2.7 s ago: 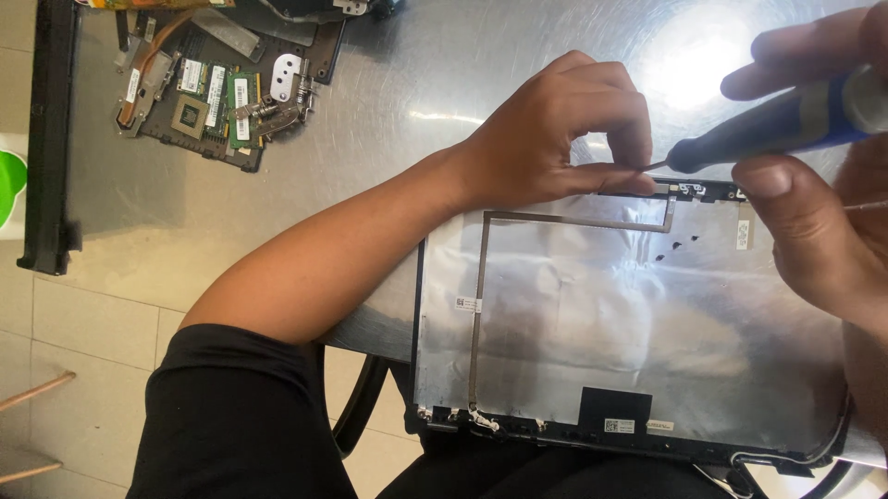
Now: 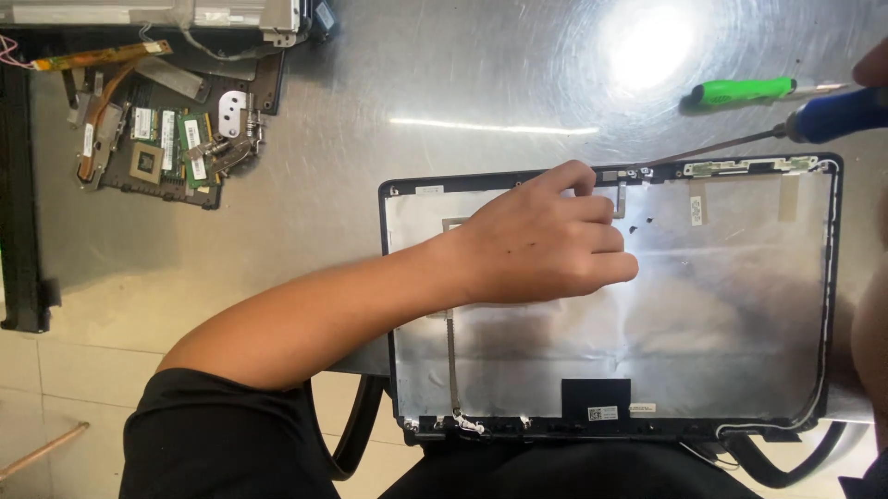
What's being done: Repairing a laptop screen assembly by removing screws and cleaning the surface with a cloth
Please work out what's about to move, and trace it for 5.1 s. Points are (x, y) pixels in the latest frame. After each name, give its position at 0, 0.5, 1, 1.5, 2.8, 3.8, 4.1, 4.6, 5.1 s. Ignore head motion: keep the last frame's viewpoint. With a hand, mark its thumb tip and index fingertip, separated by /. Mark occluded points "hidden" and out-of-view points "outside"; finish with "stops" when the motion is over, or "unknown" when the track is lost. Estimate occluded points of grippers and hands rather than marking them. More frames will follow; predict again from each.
small metal bracket: hidden (614, 269) (624, 255) (628, 203) (583, 166) hidden hidden hidden hidden
left hand: (597, 222)/(590, 263) (618, 251)/(618, 260) (632, 245)/(631, 254) (633, 210)/(609, 189) (547, 176)/(537, 167) (553, 183)/(558, 172) (561, 183)/(559, 176) (561, 195)/(562, 173) (555, 153)/(551, 139)

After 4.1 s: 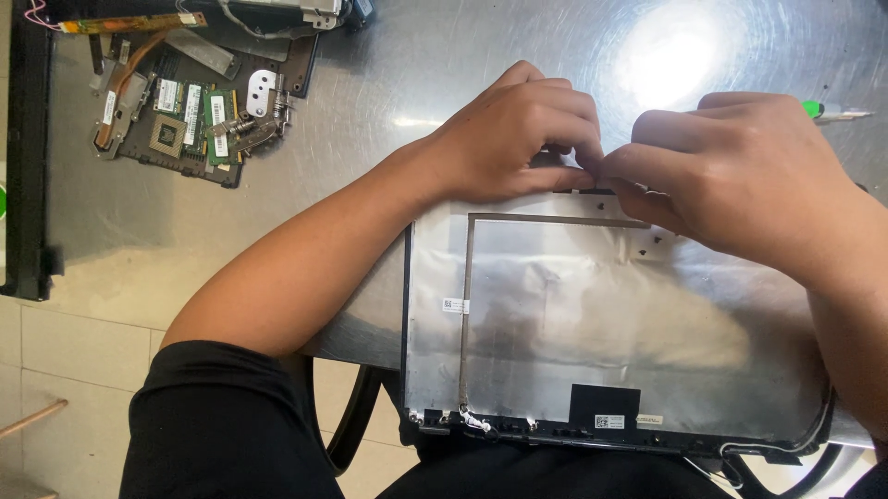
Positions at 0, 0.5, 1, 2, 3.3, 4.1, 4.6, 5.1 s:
blue and grey screwdriver: hidden hidden hidden (721, 128) (752, 126) stops
left hand: (594, 184)/(593, 176) (592, 196)/(596, 174) (592, 152)/(590, 137) (569, 153)/(595, 141) (581, 142)/(593, 132) (580, 133)/(590, 118) (555, 128)/(597, 84) (566, 128)/(592, 94)
right hand: (618, 164)/(639, 173) (642, 146)/(657, 155) (725, 79)/(732, 59) (678, 134)/(694, 131) (669, 190)/(667, 181) (685, 191)/(694, 186) (687, 194)/(691, 187) (674, 193)/(692, 190)

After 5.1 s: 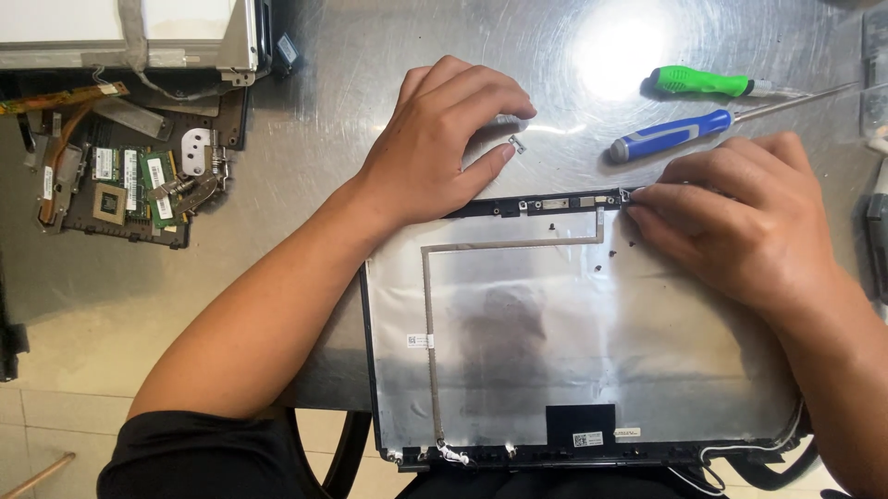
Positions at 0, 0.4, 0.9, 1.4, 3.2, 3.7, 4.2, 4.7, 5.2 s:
stained white cloth: hidden hidden hidden hidden hidden (838, 316) (838, 312) (838, 307) outside
small metal bracket: (626, 197) (624, 195) (622, 192) hidden (551, 149) stops
left hand: (507, 152)/(526, 118) (512, 153)/(528, 126) (498, 149)/(525, 128) (501, 144)/(523, 129) (534, 198)/(546, 205) (571, 210)/(539, 248) (604, 237)/(587, 279) (603, 250)/(587, 277) (515, 130)/(522, 141)
right hand: (626, 204)/(642, 200) (613, 188)/(644, 204) (627, 183)/(640, 185) (616, 153)/(614, 170) unknown

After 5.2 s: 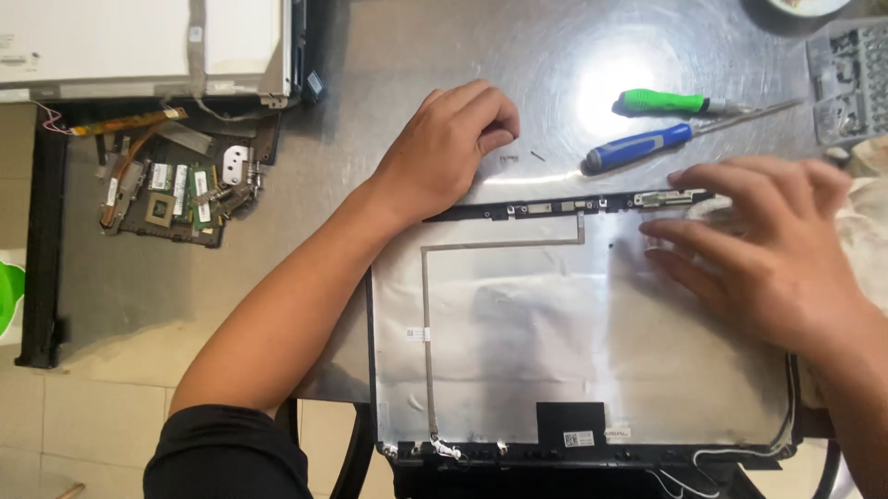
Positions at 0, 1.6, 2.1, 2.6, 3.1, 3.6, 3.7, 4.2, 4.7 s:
stained white cloth: (863, 222) (812, 282) (728, 304) (632, 329) (624, 330) (653, 351) (663, 351) (682, 327) (731, 362)
left hand: (502, 130)/(508, 138) (486, 118)/(481, 102) (481, 124)/(469, 115) (502, 218)/(473, 183) (508, 222)/(476, 193) (502, 216)/(473, 194) (491, 210)/(474, 195) (502, 206)/(468, 193) (502, 207)/(469, 195)
right hand: (655, 260)/(657, 217) (780, 240)/(793, 202) unknown

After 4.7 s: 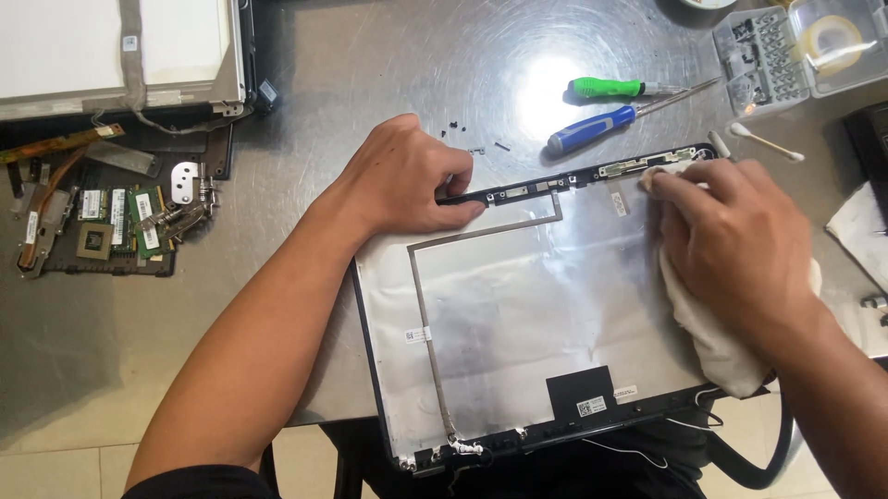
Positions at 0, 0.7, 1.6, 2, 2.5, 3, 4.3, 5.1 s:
stained white cloth: (708, 319) (707, 342) (696, 339) (587, 324) (541, 299) (510, 309) (504, 337) (509, 338)
foil-lined laptop lid: (555, 308) (558, 316) (566, 310) (541, 311) (537, 304) (545, 300) (549, 300) (558, 295)
left hand: (477, 205)/(443, 197) (480, 210)/(443, 199) (483, 206)/(445, 199) (486, 203)/(454, 196) (500, 193)/(455, 192) (506, 189)/(465, 186) (508, 190)/(479, 178) (514, 188)/(490, 173)
right hand: (656, 197)/(650, 185) (624, 247)/(603, 235) (639, 244)/(615, 236) (508, 318)/(451, 294) (480, 369)/(438, 362) (438, 358)/(397, 359) (433, 334)/(393, 342) (431, 315)/(395, 333)

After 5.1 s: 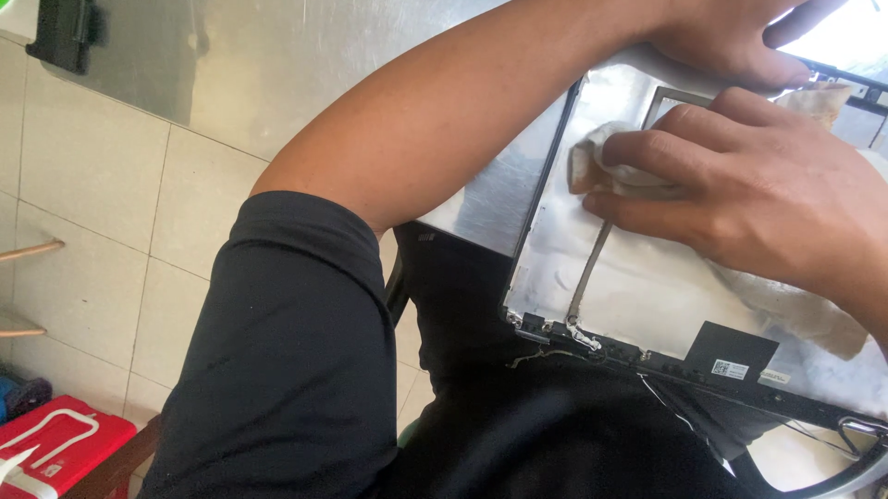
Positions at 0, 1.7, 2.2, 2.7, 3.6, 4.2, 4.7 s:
stained white cloth: (756, 263) (754, 258) (769, 247) (767, 231) (788, 261) (798, 268) (833, 208)
foil-lined laptop lid: (752, 243) (752, 248) (764, 249) stops
left hand: (799, 83)/(783, 46) (806, 84)/(784, 54) (811, 82)/(777, 56) (828, 79)/(785, 49) (822, 75)/(778, 51) (806, 81)/(758, 56) (812, 85)/(752, 61)
right hand: (645, 190)/(591, 189) (655, 220)/(644, 200) (652, 211)/(608, 188) (663, 207)/(644, 193) (640, 221)/(615, 192) (640, 227)/(601, 200) (629, 242)/(584, 216)

